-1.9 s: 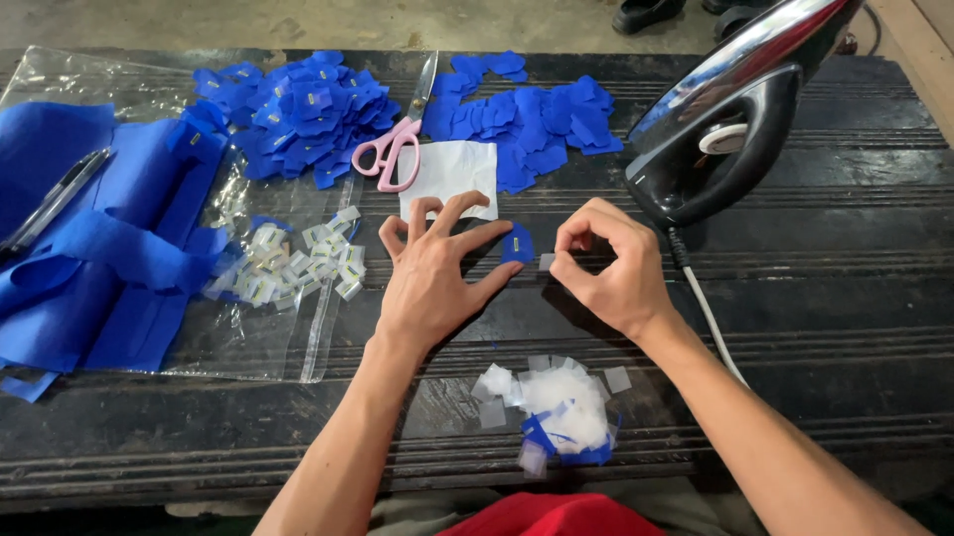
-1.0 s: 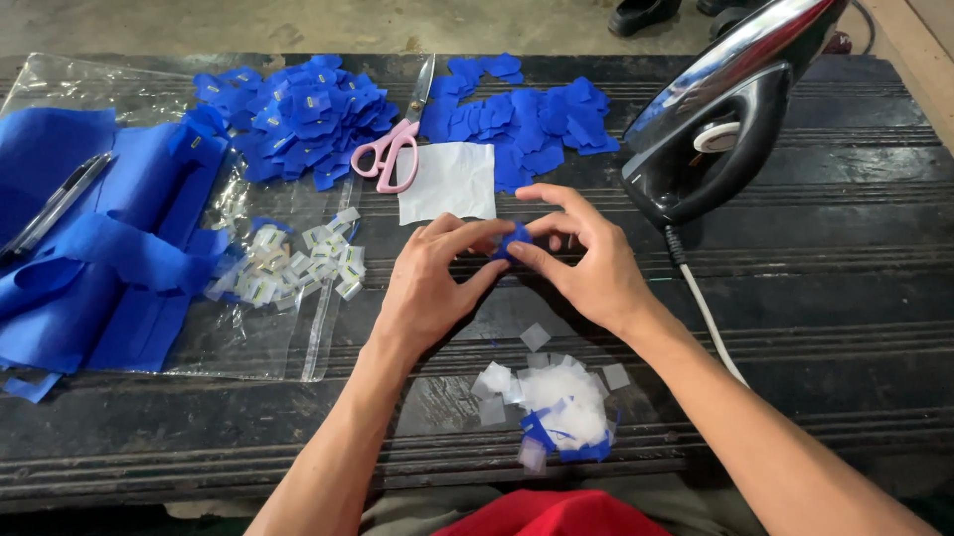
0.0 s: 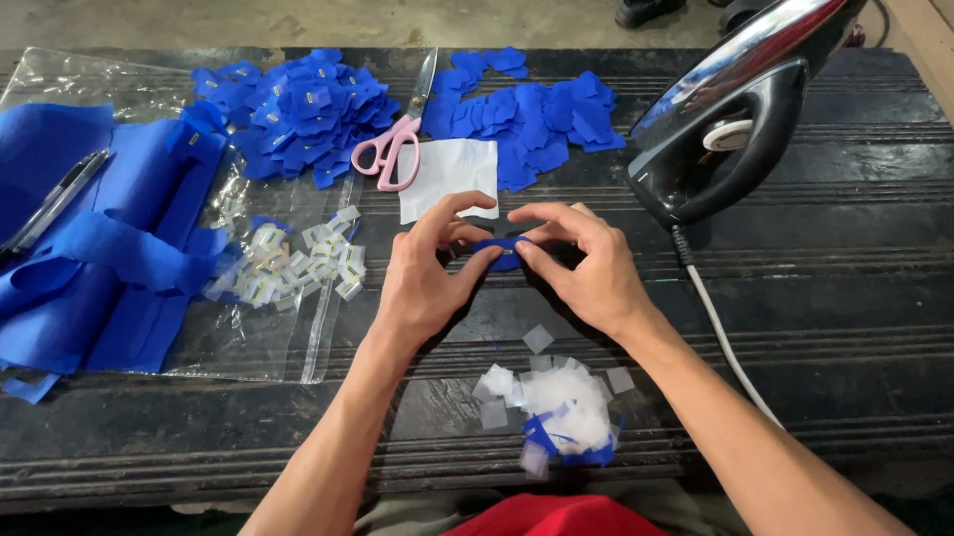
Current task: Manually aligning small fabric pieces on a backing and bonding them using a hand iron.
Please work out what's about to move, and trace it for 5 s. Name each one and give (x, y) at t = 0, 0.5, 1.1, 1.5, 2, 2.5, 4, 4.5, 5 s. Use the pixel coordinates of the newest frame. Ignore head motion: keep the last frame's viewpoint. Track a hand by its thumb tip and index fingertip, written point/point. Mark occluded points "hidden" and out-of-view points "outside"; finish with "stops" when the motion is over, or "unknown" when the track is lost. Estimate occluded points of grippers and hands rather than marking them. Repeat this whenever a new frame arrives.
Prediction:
small blue fabric piece: (504, 253) (506, 254) (511, 256) (507, 250) (299, 87) (316, 99) hidden hidden hidden
small blue fabric piece: hidden hidden hidden hidden hidden hidden (530, 210) (523, 234) (517, 238)
left hand: (500, 254)/(494, 205) (493, 252)/(491, 210) (495, 253)/(496, 212) (494, 249)/(492, 237) (299, 78)/(306, 85) (383, 134)/(391, 129) (489, 216)/(511, 195) (473, 206)/(494, 185) (458, 215)/(474, 203)
right hand: (514, 247)/(513, 216) (518, 256)/(517, 203) (508, 259)/(510, 207) (509, 249)/(515, 211) (527, 238)/(520, 220) (526, 238)/(521, 224) (549, 239)/(533, 212) (544, 246)/(534, 255) (532, 256)/(526, 258)

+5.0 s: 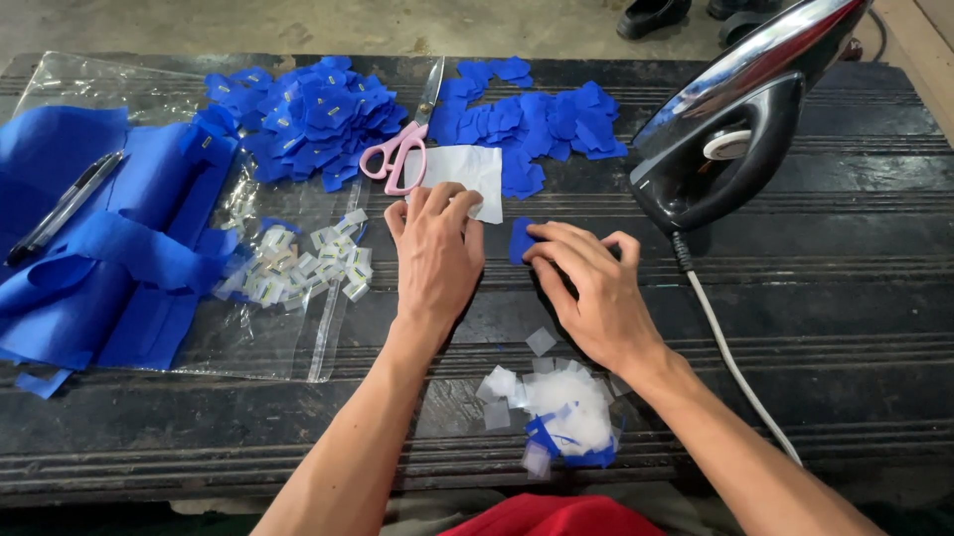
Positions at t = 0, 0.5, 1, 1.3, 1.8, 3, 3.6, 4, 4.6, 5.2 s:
small clear transfer label: hidden hidden hidden hidden (495, 246) (525, 242) (541, 224) (520, 237) stops
left hand: (464, 219)/(480, 208) (355, 225)/(337, 210) (352, 228)/(333, 227) (333, 206)/(322, 212) (499, 240)/(500, 236) (520, 237)/(526, 227) (510, 243)/(513, 212) (515, 254)/(516, 223) stops
right hand: (536, 259)/(530, 261) (540, 258)/(536, 251) (537, 259)/(534, 252) (536, 258)/(535, 253) (528, 263)/(533, 245) (525, 248)/(533, 243) (546, 230)/(547, 220) (527, 244)/(528, 231) (527, 242)/(526, 224) (526, 244)/(525, 221)

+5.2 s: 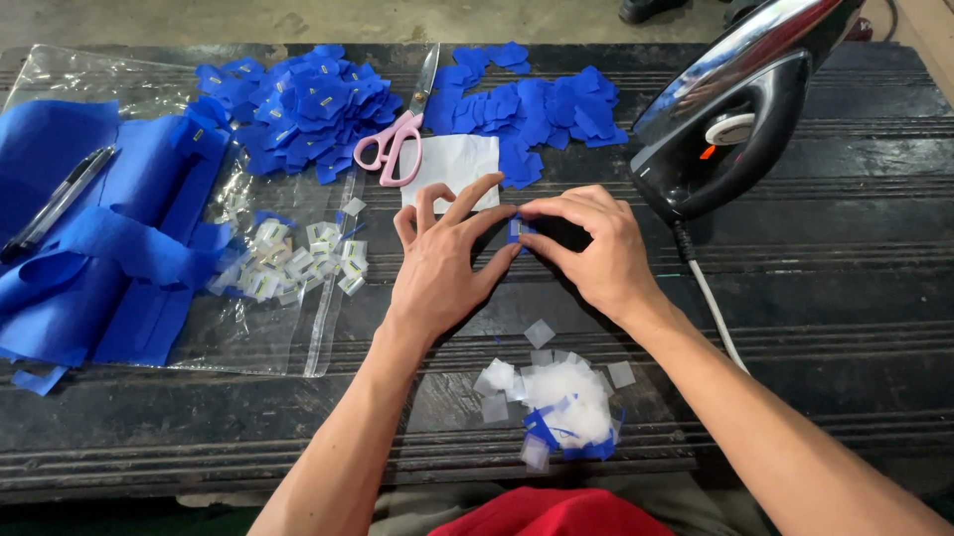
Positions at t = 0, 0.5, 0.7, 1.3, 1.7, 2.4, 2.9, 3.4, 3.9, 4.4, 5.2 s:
white square pressing sheet: (452, 171) (452, 171) (452, 171) (452, 171) (452, 171) (452, 171) (452, 171) (452, 171) (448, 175) (457, 179) (505, 224)
left hand: (515, 249)/(513, 214) (515, 249)/(513, 215) (514, 249)/(512, 215) (514, 250)/(513, 215) (512, 251)/(513, 214) (510, 250)/(513, 215) (513, 250)/(513, 215) (483, 225)/(490, 195) (461, 214)/(457, 208) (455, 208)/(458, 208) (445, 207)/(442, 199)
right hand: (523, 235)/(523, 210) (524, 236)/(524, 211) (522, 237)/(522, 210) (525, 235)/(524, 208) (524, 235)/(524, 209) (524, 236)/(524, 209) (525, 237)/(526, 208) (528, 238)/(529, 208) (529, 237)/(530, 211) (555, 185)/(530, 166) (566, 206)/(548, 209)

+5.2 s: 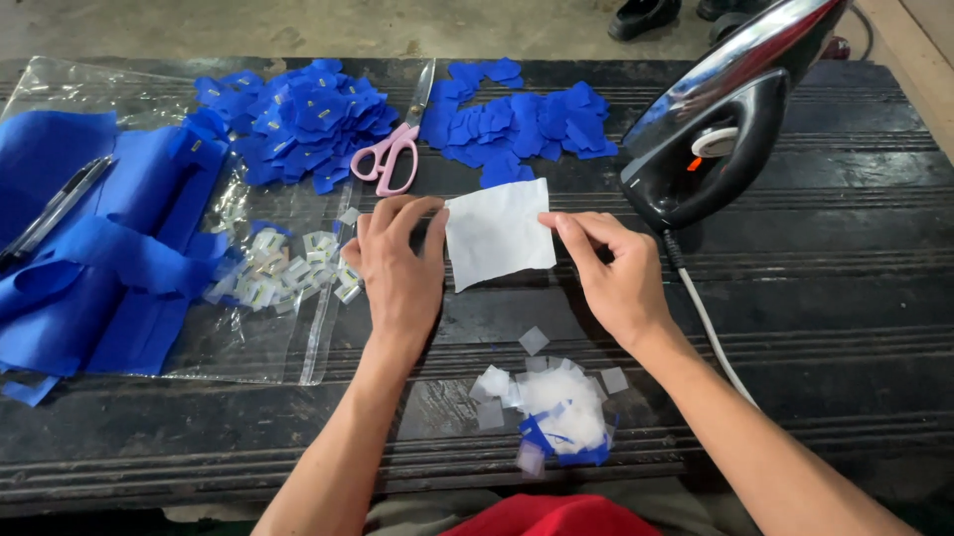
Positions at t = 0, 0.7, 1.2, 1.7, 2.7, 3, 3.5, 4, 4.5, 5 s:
black and chrome clothes iron: (723, 119) (723, 119) (723, 119) (723, 119) (723, 104) (663, 98) (643, 196) (630, 240) (620, 247) (624, 246)
left hand: (440, 216)/(438, 209) (461, 233)/(458, 225) (459, 235)/(454, 223) (495, 258)/(485, 229) (497, 256)/(486, 227) (497, 255)/(488, 227) (500, 260)/(488, 226) (509, 260)/(490, 228) (503, 263)/(487, 227) (501, 263)/(487, 226)
right hand: (559, 215)/(541, 219) (552, 233)/(551, 212) (540, 254)/(542, 225) (539, 255)/(543, 226) (716, 147)/(732, 151) (682, 103)/(709, 105) (619, 146)/(668, 158) (605, 227)/(647, 194) (608, 235)/(642, 216) (612, 236)/(651, 218)

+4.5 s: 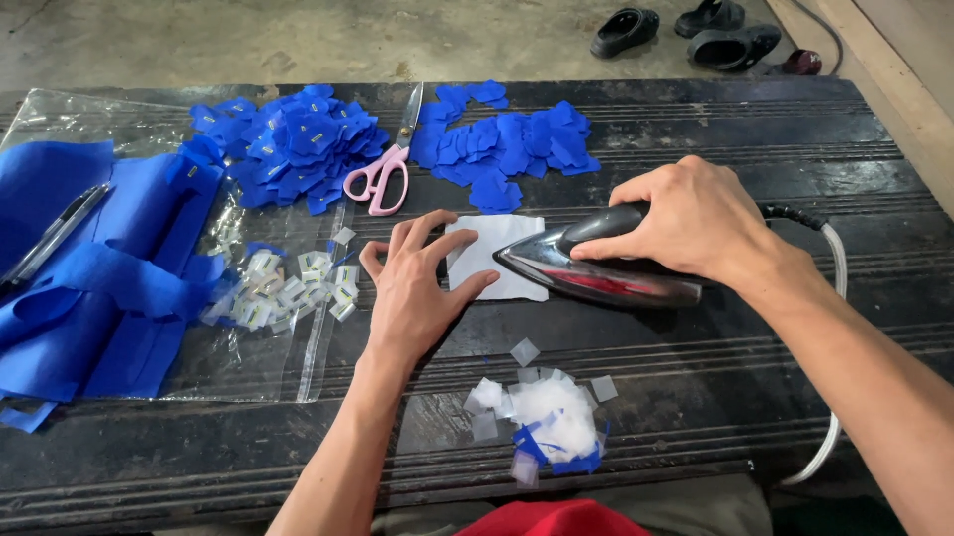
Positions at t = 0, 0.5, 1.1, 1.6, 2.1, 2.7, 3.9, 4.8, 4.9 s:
black and chrome clothes iron: (604, 259) (607, 258) (600, 256) (598, 265) (605, 263) (639, 214) (691, 137) (696, 132) (703, 133)
left hand: (492, 277)/(475, 242) (490, 277)/(475, 242) (490, 278)/(476, 243) (489, 278)/(474, 240) (490, 277)/(476, 241) (496, 275)/(478, 246) (498, 277)/(489, 252) (506, 299)/(493, 258) (507, 297)/(493, 257)
right hand: (591, 248)/(624, 228) (595, 249)/(632, 231) (588, 247)/(624, 229) (586, 260)/(624, 240) (591, 253)/(630, 237) (617, 181)/(650, 185) (721, 145)/(707, 173) (644, 198)/(695, 188) (647, 202)/(698, 190)

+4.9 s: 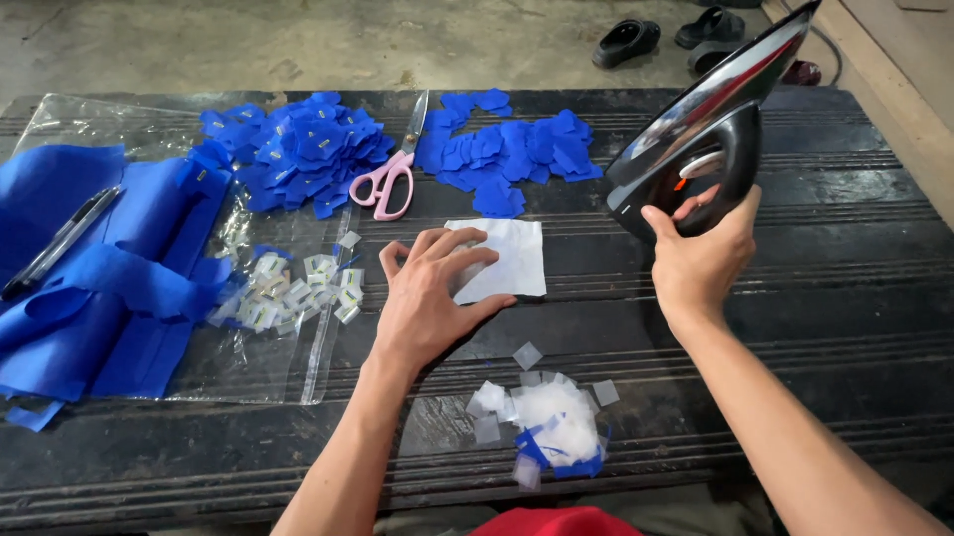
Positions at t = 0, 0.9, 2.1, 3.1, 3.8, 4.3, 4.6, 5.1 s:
white square pressing sheet: (496, 259) (487, 243) (468, 202) (446, 211) stops
left hand: (510, 301)/(497, 262) (487, 268)/(488, 266) (439, 237)/(449, 215) (459, 234)/(440, 225) (499, 278)/(502, 252) stops
right hand: (649, 208)/(699, 197) (572, 256)/(571, 250) (511, 280)/(510, 263) (517, 281)/(510, 259) (512, 276)/(510, 259) (510, 277)/(515, 269) (514, 263)/(513, 251) (510, 264)/(512, 247)

